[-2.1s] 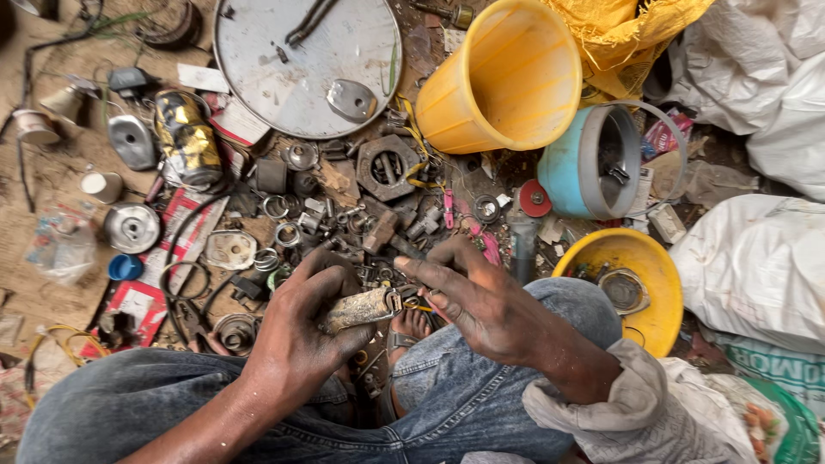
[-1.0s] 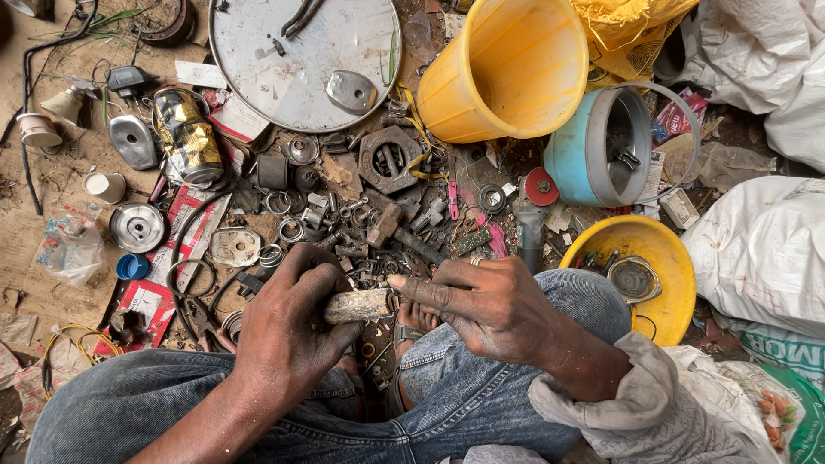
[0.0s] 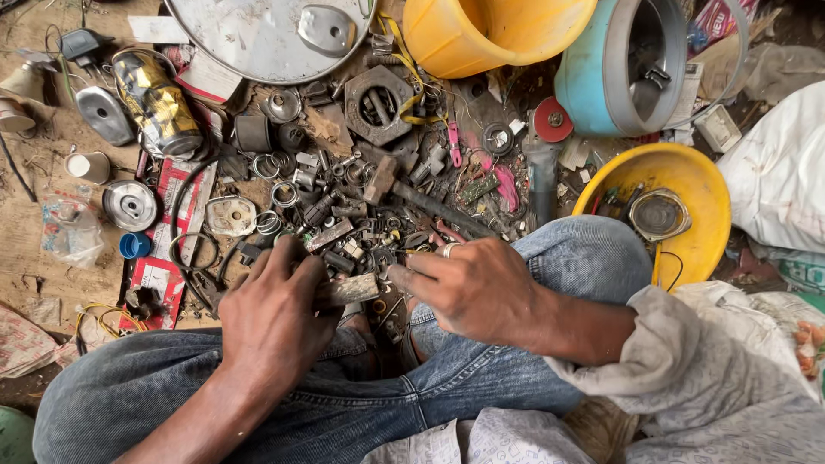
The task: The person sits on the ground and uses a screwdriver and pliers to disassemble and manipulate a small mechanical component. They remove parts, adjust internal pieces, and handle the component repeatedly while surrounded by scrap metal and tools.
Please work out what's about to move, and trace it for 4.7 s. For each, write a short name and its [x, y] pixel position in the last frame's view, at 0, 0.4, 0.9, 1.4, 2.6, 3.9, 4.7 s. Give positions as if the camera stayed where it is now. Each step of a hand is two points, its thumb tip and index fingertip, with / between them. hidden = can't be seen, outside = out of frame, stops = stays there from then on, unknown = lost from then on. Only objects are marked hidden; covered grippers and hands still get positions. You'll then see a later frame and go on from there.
grimy metal mechanical component: [343, 291] [335, 291] [334, 287] [376, 286] [382, 258] [307, 276] [258, 195]
left hand: [328, 311]/[315, 278] [346, 303]/[327, 289] [360, 303]/[329, 288] [400, 351]/[372, 250] [387, 338]/[348, 233] [328, 316]/[304, 242] [299, 240]/[278, 198]
right hand: [420, 278]/[397, 273] [412, 289]/[375, 273] [410, 281]/[395, 261] [412, 279]/[391, 244] [440, 224]/[430, 193] [599, 138]/[588, 107] [439, 215]/[447, 202]

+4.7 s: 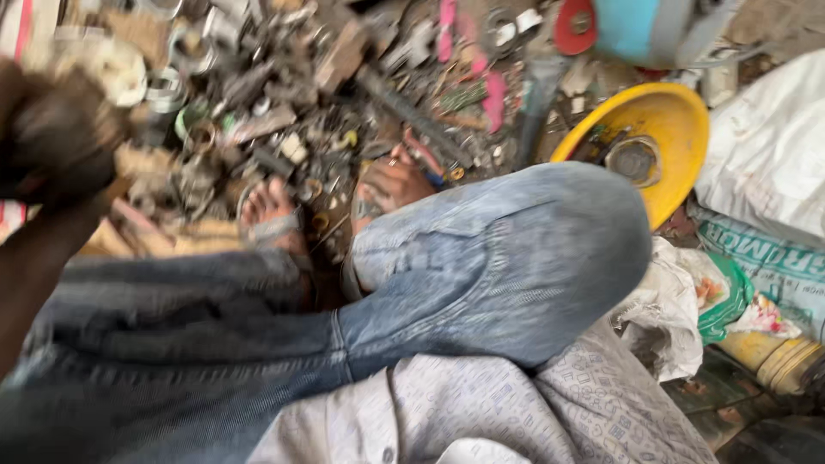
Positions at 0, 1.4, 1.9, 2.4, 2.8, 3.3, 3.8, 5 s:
grimy metal mechanical component: [58, 135] [252, 70] [41, 127] [171, 254] [177, 270] [185, 271] [164, 284] [194, 278]
small yellow screwdriver: hidden [432, 200] [475, 215] [372, 299] [333, 292] [336, 297] [355, 303] [346, 286]
left hand: [151, 212]/[106, 140] [241, 14]/[250, 41] [119, 49]/[126, 79] [52, 175]/[124, 185] [54, 187]/[130, 193] [78, 198]/[210, 209] [137, 228]/[147, 245] [172, 233]/[173, 235]
right hand: [376, 161]/[387, 144] [427, 207]/[438, 199] [475, 234]/[481, 218] [396, 318]/[357, 266] [372, 315]/[320, 271] [369, 323]/[319, 278] [359, 316]/[350, 311] [352, 300]/[329, 280]

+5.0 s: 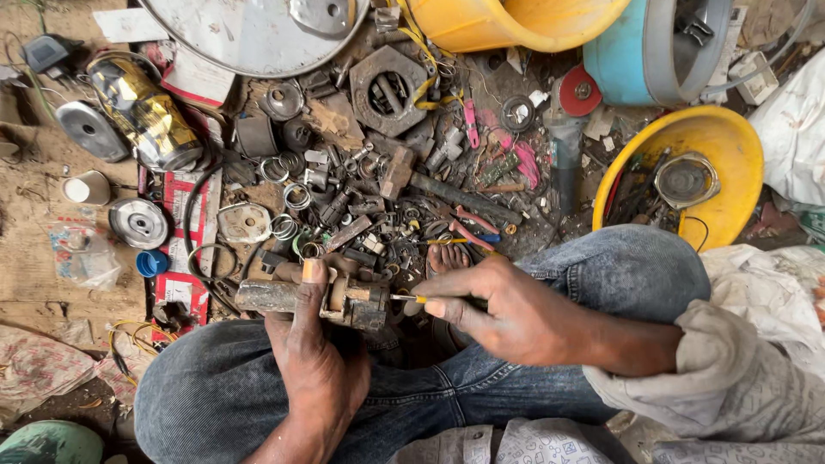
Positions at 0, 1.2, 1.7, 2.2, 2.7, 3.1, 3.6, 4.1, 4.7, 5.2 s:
grimy metal mechanical component: [325, 299] [327, 305] [321, 300] [326, 301] [337, 265] [378, 204] [391, 182] [354, 125] [361, 104] [360, 103]
small yellow screwdriver: [427, 300] [426, 306] [422, 300] [417, 295] [681, 132] hidden hidden hidden hidden hidden
dark-handled hammer: [433, 188] [433, 188] [433, 188] [433, 188] [433, 188] [433, 188] [430, 193] [428, 198] [461, 113] [458, 100]
left hand: [311, 269]/[309, 272] [316, 275]/[320, 278] [312, 272]/[314, 281] [315, 275]/[313, 267] [332, 268]/[328, 231] [376, 200]/[372, 192] [386, 190]/[370, 184] [337, 133]/[333, 136] [332, 105]/[332, 102] [329, 111]/[329, 107]
right hand: [432, 310]/[414, 297] [436, 311]/[414, 302] [432, 310]/[410, 293] [436, 304]/[414, 275] [673, 145]/[659, 136] [530, 202]/[532, 181] [435, 205]/[425, 157] [446, 211]/[456, 180] [464, 159]/[470, 158] [466, 144]/[464, 144]

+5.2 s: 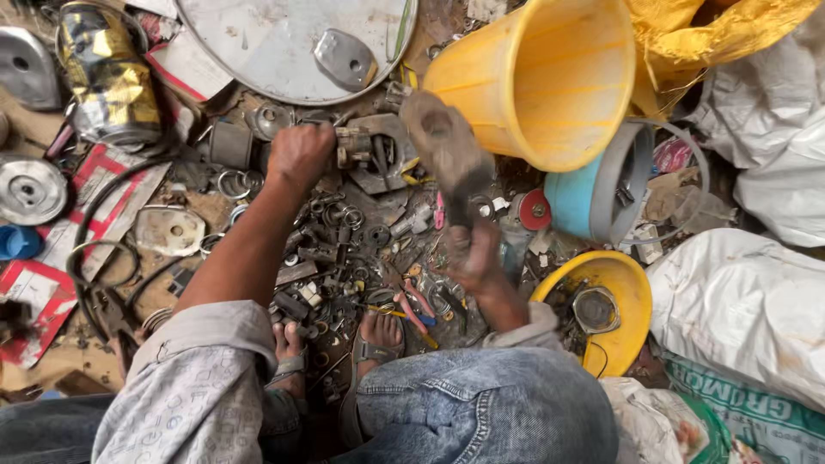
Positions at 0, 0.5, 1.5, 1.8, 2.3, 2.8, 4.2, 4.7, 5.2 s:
grimy metal mechanical component: [346, 146] [348, 146] [348, 147] [342, 127] [347, 133] [347, 147] [340, 155] [327, 160] [322, 256]
dark-handled hammer: [454, 180] [453, 172] [474, 185] [403, 147] [440, 140] [450, 161] [445, 172] [409, 242] [379, 257]
left hand: [313, 141]/[314, 137] [320, 142]/[320, 136] [322, 133]/[319, 118] [318, 122]/[322, 107] [323, 132]/[325, 121] [323, 151]/[329, 135] [312, 143]/[311, 129] [303, 152]/[309, 145] [329, 283]/[328, 227]
right hand: [453, 220]/[446, 219] [457, 220]/[453, 222] [448, 217]/[445, 212] [432, 217]/[440, 200] [453, 208]/[455, 206] [457, 222]/[458, 232] [446, 217]/[447, 208] [427, 276]/[441, 269] [444, 324]/[426, 254]

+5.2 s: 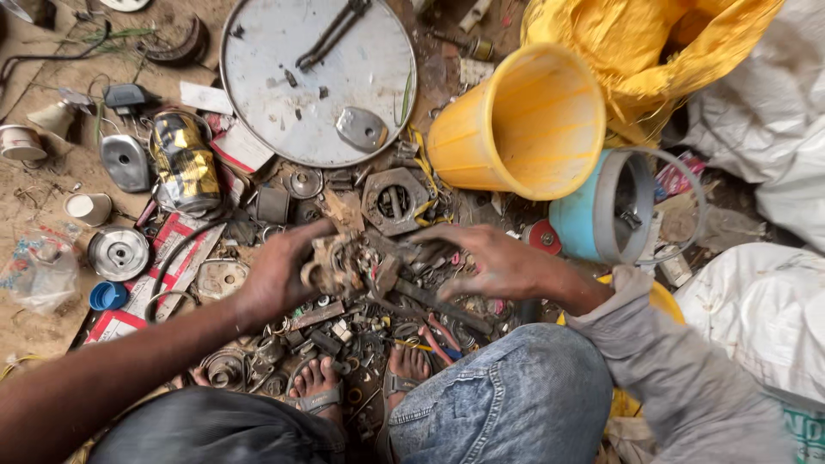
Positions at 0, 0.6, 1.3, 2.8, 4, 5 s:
grimy metal mechanical component: [335, 255] [328, 316] [307, 333] [303, 346] [312, 340] [315, 354]
left hand: [343, 278]/[338, 230] [354, 355]/[354, 285] [314, 371]/[343, 316] [309, 373]/[352, 319] [342, 377]/[330, 327] [336, 380]/[320, 333]
right hand: [444, 300]/[421, 241] [366, 334]/[351, 303] [354, 314]/[345, 289] [362, 298]/[369, 288] [328, 344]/[323, 328] [336, 346]/[322, 335]

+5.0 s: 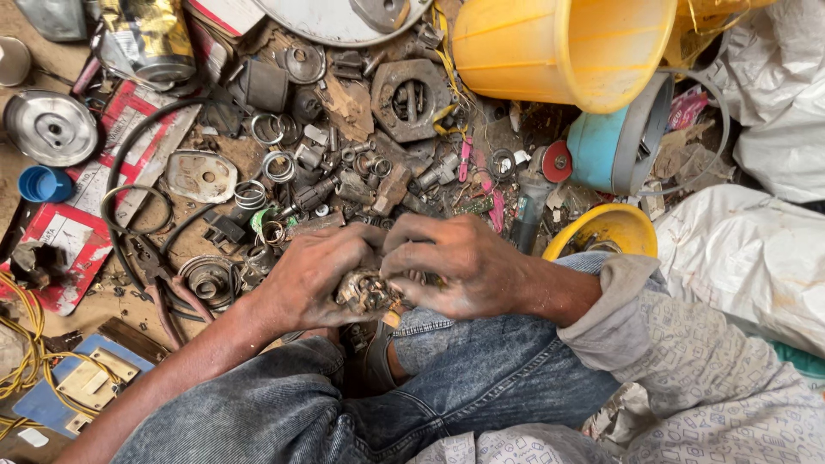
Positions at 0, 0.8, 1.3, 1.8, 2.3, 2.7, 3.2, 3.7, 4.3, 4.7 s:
grimy metal mechanical component: [367, 291] [366, 291] [361, 275] [330, 264] [337, 275] [319, 264] [325, 253] [320, 276] [330, 297] [342, 298]
pink-handled pliers: [426, 260] [426, 260] [426, 260] [426, 260] [426, 260] [426, 260] [423, 239] [489, 241] [446, 269] [447, 274]
left hand: [384, 319]/[369, 267] [382, 317]/[368, 266] [380, 305]/[358, 257] [356, 291]/[335, 251] [355, 302]/[346, 236] [346, 286]/[332, 244] [354, 272]/[331, 236] [343, 306]/[328, 254] [328, 355]/[341, 278] [345, 354]/[334, 276]
right hand: [395, 285]/[385, 272] [391, 289]/[386, 273] [404, 244]/[387, 225] [434, 203]/[411, 179] [429, 206]/[415, 185] [415, 218]/[410, 198] [423, 261]/[430, 251] [498, 281]/[499, 271] [473, 314]/[459, 296] [477, 320]/[437, 318]

